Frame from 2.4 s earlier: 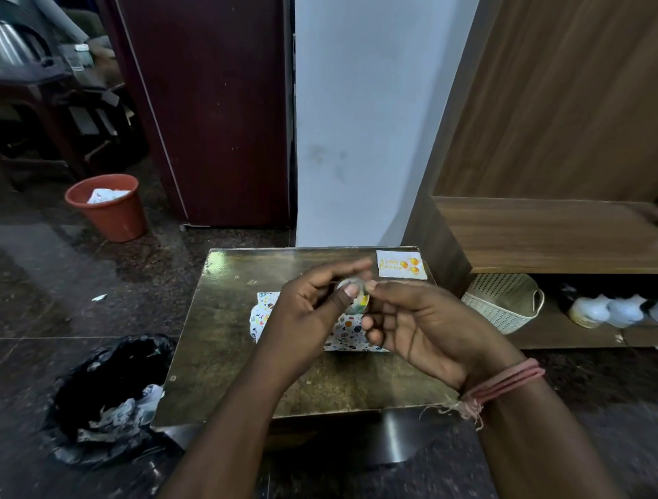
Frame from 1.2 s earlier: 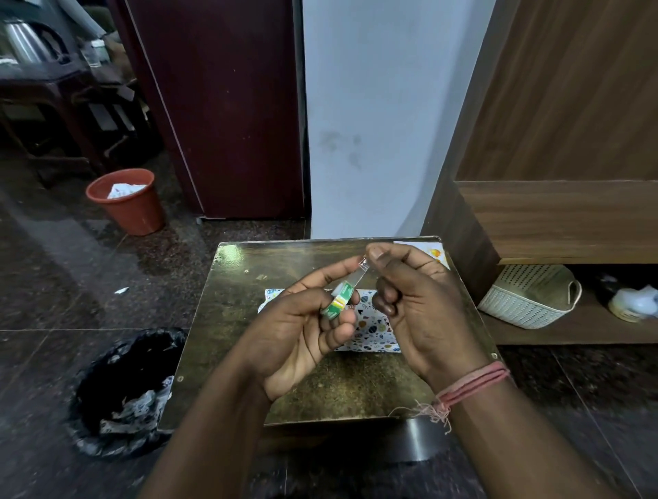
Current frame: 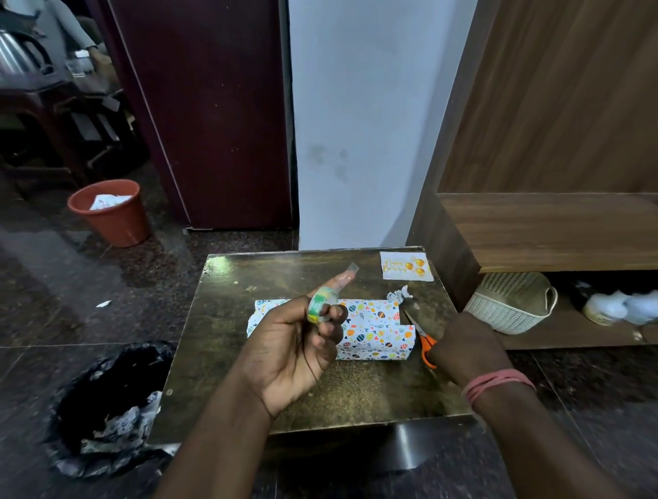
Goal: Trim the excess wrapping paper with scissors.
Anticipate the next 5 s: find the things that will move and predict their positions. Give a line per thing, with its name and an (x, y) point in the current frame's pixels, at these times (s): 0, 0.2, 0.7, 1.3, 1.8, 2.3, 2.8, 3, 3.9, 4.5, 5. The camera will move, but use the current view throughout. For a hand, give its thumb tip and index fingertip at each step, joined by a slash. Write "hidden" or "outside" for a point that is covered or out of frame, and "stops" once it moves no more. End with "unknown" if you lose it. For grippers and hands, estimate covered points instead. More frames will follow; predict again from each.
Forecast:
small roll of clear tape: (321, 306) (321, 303) (303, 296) (302, 297) (307, 303) (330, 305) (353, 323) (355, 327) (344, 310) (439, 298) hidden
orange-handled scissors: (424, 339) (420, 294) (364, 318) (349, 318) (351, 311) (426, 313) (424, 344) stops
left hand: (335, 320)/(357, 280) (334, 316)/(354, 276) (316, 303)/(337, 269) (313, 303)/(339, 275) (319, 308)/(346, 280) (338, 307)/(344, 260) (350, 318)/(348, 265) (358, 325)/(352, 268) (342, 305)/(330, 251) (329, 293)/(339, 273) (353, 311)/(369, 292)
right hand: (434, 343)/(444, 346) (420, 313)/(435, 333) (364, 344)/(363, 360) (349, 340)/(345, 359) (353, 338)/(349, 348) (427, 330)/(449, 341) (408, 286)/(418, 308) (362, 285)/(346, 293) (351, 286)/(348, 280) (429, 310)/(433, 277) (393, 273)/(391, 279)

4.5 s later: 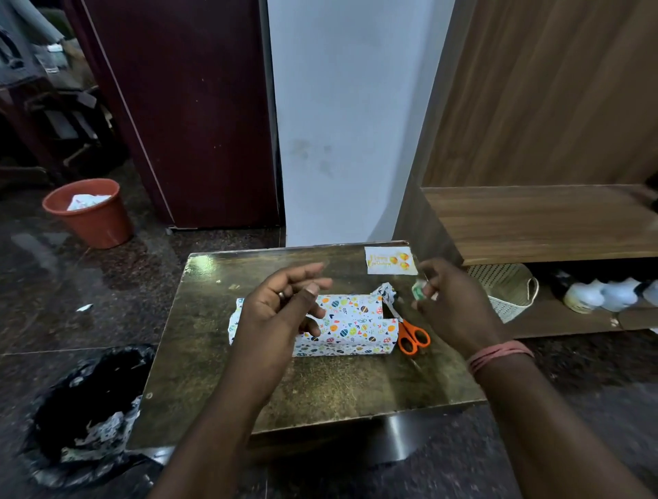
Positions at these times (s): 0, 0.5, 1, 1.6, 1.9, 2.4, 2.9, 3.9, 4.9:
package in colorful patterned wrapping paper: (329, 325) (329, 325) (329, 325) (326, 327) (333, 328) (333, 330) (338, 330) (330, 342) (362, 354)
left hand: (312, 289)/(322, 269) (336, 307)/(352, 287) (330, 303)/(341, 276) (266, 309)/(249, 307) (276, 334)/(269, 325) (276, 341)/(264, 335) (280, 347)/(268, 338) (271, 365)/(261, 344) (369, 330)/(361, 319)
right hand: (413, 304)/(417, 270) (376, 268)/(374, 273) (368, 276)/(365, 279) (374, 279)/(372, 289) (388, 276)/(381, 284) (394, 279)/(390, 283) (401, 298)/(398, 290) (401, 290)/(396, 296) (385, 322)/(381, 326)

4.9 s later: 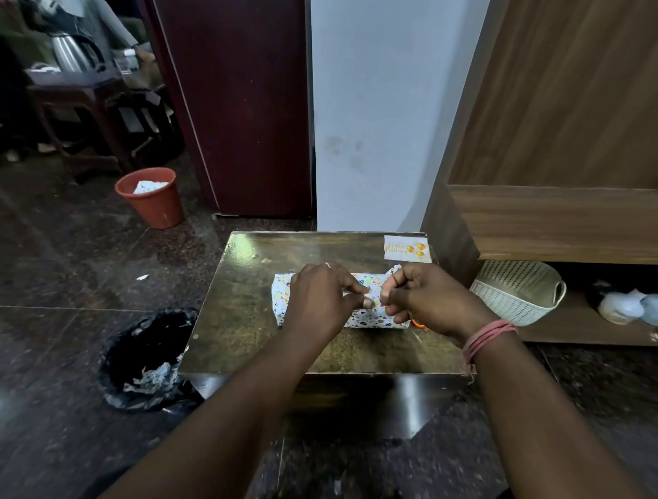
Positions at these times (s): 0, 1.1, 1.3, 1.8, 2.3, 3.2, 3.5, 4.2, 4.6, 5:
package in colorful patterned wrapping paper: (360, 309) (356, 310) (355, 309) (358, 305) (354, 308) (353, 309) (354, 309) (343, 299) (334, 293) (333, 304)
left hand: (374, 300)/(368, 290) (366, 287)/(364, 290) (363, 287)/(365, 292) (368, 285)/(368, 280) (342, 282)/(364, 277) (340, 282)/(358, 264) (344, 280)/(358, 265) (306, 287)/(298, 288) (285, 273)/(284, 279) (285, 291)/(285, 291)
right hand: (389, 295)/(384, 297) (381, 283)/(376, 287) (389, 288)/(379, 298) (393, 273)/(382, 279) (376, 290)/(365, 292) (372, 286)/(367, 286) (361, 294)/(359, 292) (371, 284)/(398, 289) (373, 253)/(377, 258) (360, 288)/(376, 271)

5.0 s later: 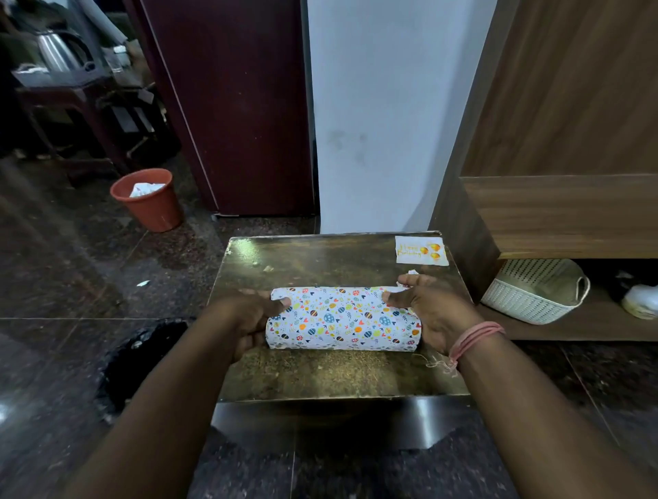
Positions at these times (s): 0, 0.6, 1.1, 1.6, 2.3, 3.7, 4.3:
orange-handled scissors: (437, 332) (437, 332) (437, 332) (437, 332) (437, 332) hidden (420, 304)
package in colorful patterned wrapping paper: (343, 318) (342, 314) (328, 305) (335, 281) (325, 269) (292, 271) (294, 274)
left hand: (290, 305)/(290, 304) (293, 292)/(297, 304) (287, 275)/(279, 293) (291, 275)/(294, 270) (282, 260)/(285, 279) (315, 253)/(320, 266) (299, 241)/(316, 262)
right hand: (374, 300)/(389, 279) (380, 295)/(383, 281) (386, 274)/(385, 275) (383, 269)/(385, 248) (396, 247)/(392, 229) (373, 275)/(363, 287) (428, 308)/(431, 306)

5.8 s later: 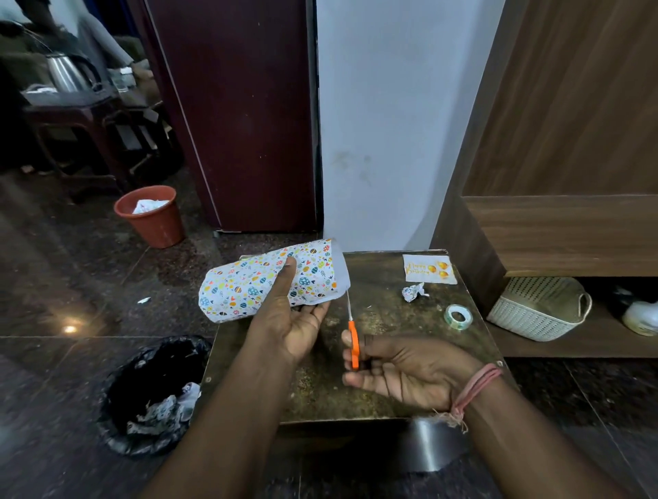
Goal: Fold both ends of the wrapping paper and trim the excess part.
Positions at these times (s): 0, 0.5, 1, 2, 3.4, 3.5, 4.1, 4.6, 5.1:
orange-handled scissors: (352, 328) (346, 319) (350, 317) (356, 309) (366, 307) (367, 307) (371, 304) (373, 304) (391, 318)
package in colorful patterned wrapping paper: (275, 280) (274, 273) (277, 273) (286, 274) (300, 280) (300, 280) (302, 278) (301, 278) (288, 265)
left hand: (304, 260)/(303, 265) (309, 260)/(308, 262) (315, 264)/(312, 262) (322, 268)/(321, 266) (335, 275)/(332, 276) (336, 276)/(334, 275) (338, 276)/(333, 274) (334, 274)/(332, 275) (299, 252)/(304, 263)
right hand: (343, 343)/(339, 350) (335, 330)/(330, 348) (338, 332)/(336, 347) (340, 322)/(338, 335) (347, 319)/(348, 330) (347, 318)/(350, 331) (354, 315)/(358, 331) (354, 315)/(355, 326) (388, 342)/(393, 352)

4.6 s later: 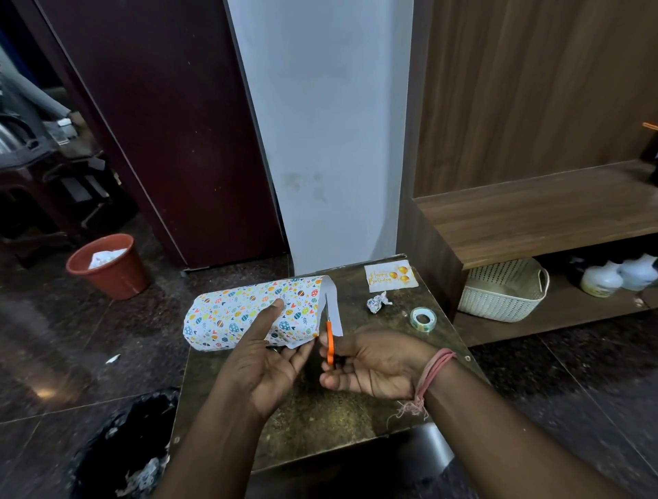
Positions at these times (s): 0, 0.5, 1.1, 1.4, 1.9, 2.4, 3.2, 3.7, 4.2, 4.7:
orange-handled scissors: (330, 328) (349, 339) (347, 350) (348, 358) (348, 364) (349, 366) (293, 378) (327, 362) (327, 368) (327, 368)
package in colorful patterned wrapping paper: (258, 313) (242, 303) (264, 302) (266, 303) (270, 301) (272, 299) (221, 308) (238, 312) (246, 311) (248, 313)
left hand: (289, 304)/(292, 303) (250, 288)/(260, 296) (259, 288)/(275, 296) (259, 287)/(273, 297) (263, 289)/(278, 296) (267, 291)/(280, 298) (233, 295)/(246, 305) (249, 301)/(257, 314) (255, 300)/(264, 314) (256, 301)/(265, 315)
right hand: (315, 342)/(318, 353) (351, 364)/(358, 373) (357, 374)/(357, 380) (358, 384)/(361, 389) (361, 388)/(365, 393) (360, 388)/(364, 398) (311, 400)/(313, 402) (342, 377)/(343, 374) (320, 465)/(280, 408) (307, 418)/(303, 422)

